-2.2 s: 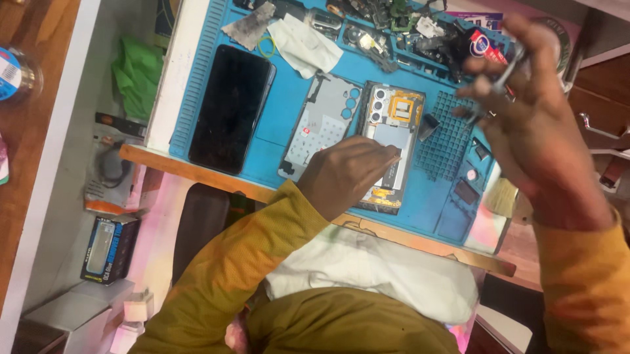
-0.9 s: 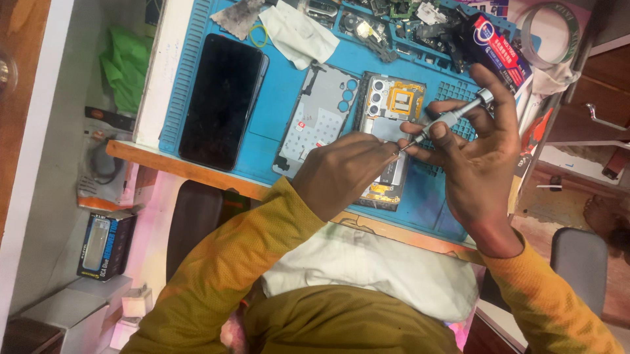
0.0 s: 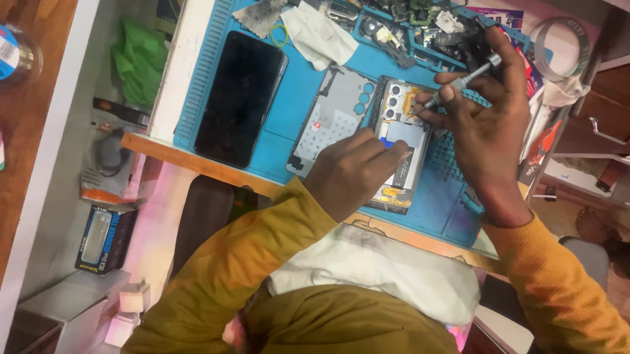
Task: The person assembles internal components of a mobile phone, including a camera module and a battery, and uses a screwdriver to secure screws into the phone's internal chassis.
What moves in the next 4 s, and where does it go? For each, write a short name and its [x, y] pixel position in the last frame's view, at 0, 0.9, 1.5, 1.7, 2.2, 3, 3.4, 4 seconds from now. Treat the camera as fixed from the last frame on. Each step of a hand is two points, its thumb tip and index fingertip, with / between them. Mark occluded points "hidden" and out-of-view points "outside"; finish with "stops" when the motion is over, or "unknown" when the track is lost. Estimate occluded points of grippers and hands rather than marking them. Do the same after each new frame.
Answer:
silver precision screwdriver: [459, 86] [458, 87] [436, 120] [437, 114] [434, 112] [431, 112] [468, 104] [463, 118]
right hand: [445, 90]/[494, 39] [445, 94]/[493, 36] [444, 124]/[447, 97] [440, 124]/[442, 89] [431, 122]/[436, 88] [429, 118]/[443, 82] [459, 107]/[519, 62] [457, 124]/[514, 74]

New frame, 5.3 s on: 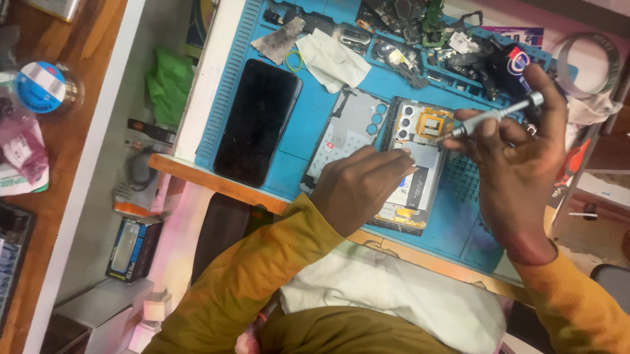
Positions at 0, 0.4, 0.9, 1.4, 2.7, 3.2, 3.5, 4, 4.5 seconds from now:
silver precision screwdriver: [489, 117] [460, 98] [449, 99] [449, 99] [427, 127] [422, 129] [416, 124] stops
right hand: [487, 123]/[533, 81] [452, 100]/[486, 55] [433, 105]/[471, 51] [433, 106]/[469, 52] [422, 131]/[402, 101] [416, 131]/[402, 96] [426, 131]/[399, 97] [415, 139]/[401, 102] [408, 136]/[409, 95]

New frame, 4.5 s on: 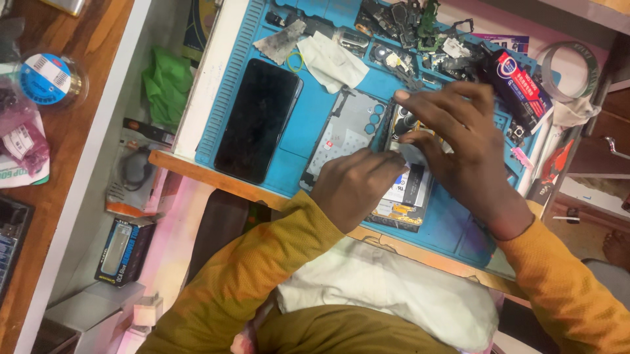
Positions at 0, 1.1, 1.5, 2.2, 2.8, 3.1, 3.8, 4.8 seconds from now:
silver precision screwdriver: [411, 122] [457, 142] [454, 141] [516, 92] [506, 92] [503, 94] [480, 105] [480, 107]
right hand: [405, 135]/[406, 94] [449, 149]/[499, 96] [445, 149]/[493, 101] [505, 97]/[566, 60] [495, 93]/[552, 63] [493, 95]/[550, 64] [472, 110]/[505, 71] [493, 117]/[504, 85]

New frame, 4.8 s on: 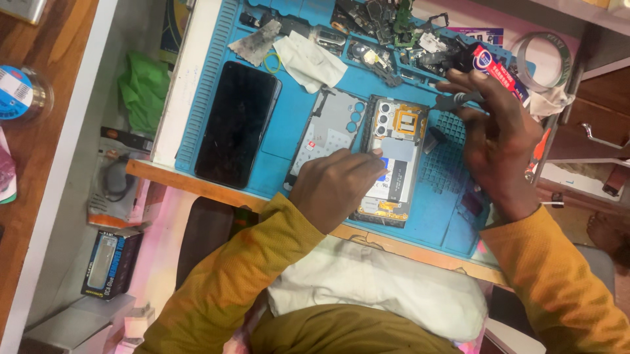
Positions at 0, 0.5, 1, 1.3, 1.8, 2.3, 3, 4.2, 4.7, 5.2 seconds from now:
right hand: [471, 109]/[479, 76] [471, 105]/[483, 67] [458, 98]/[466, 74] [452, 109]/[468, 69] [461, 104]/[483, 66] [458, 96]/[481, 59] [464, 95]/[476, 64] [451, 100]/[489, 62] [452, 98]/[482, 55] [447, 100]/[479, 59]

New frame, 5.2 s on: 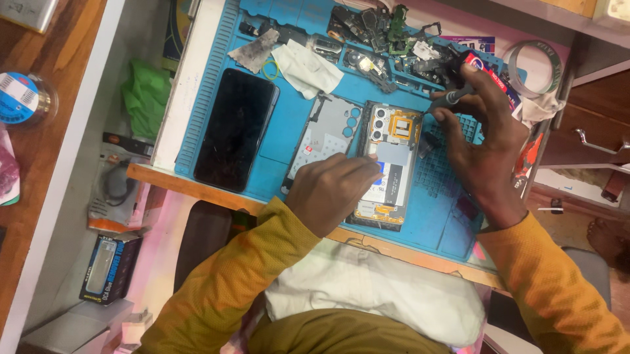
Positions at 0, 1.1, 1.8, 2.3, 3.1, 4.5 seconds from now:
silver precision screwdriver: [451, 97] [428, 142] [430, 142] [466, 102] [464, 99] [458, 102]
left hand: [367, 178]/[376, 166] [372, 178]/[376, 164] [373, 177]/[375, 164] [371, 179]/[377, 167] [369, 179]/[376, 166] [400, 149]/[408, 135]
right hand: [442, 107]/[471, 67] [413, 155]/[463, 105] [417, 154]/[468, 104] [463, 104]/[501, 74] [454, 104]/[497, 71] [449, 103]/[494, 68]

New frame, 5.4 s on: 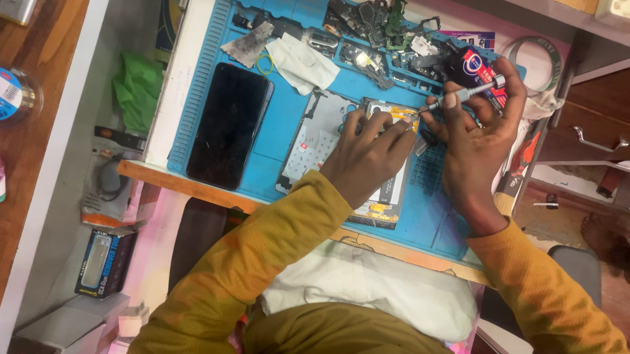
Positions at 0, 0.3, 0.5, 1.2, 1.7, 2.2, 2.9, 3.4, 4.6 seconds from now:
silver precision screwdriver: [460, 95] [458, 96] [426, 110] [436, 99] [444, 91] [440, 91] [457, 90] [424, 126] [462, 86]
left hand: [398, 147]/[406, 134] [399, 158]/[407, 148] [389, 176]/[398, 162] [385, 174]/[383, 164] [386, 173]/[382, 164] [383, 172]/[381, 160] stops
right hand: [449, 97]/[500, 67] [442, 100]/[503, 63] [424, 117]/[449, 85] [445, 110]/[451, 78] [438, 103]/[460, 61] [443, 100]/[453, 58] [441, 101]/[503, 50] [415, 140]/[454, 83] [448, 92]/[497, 52]

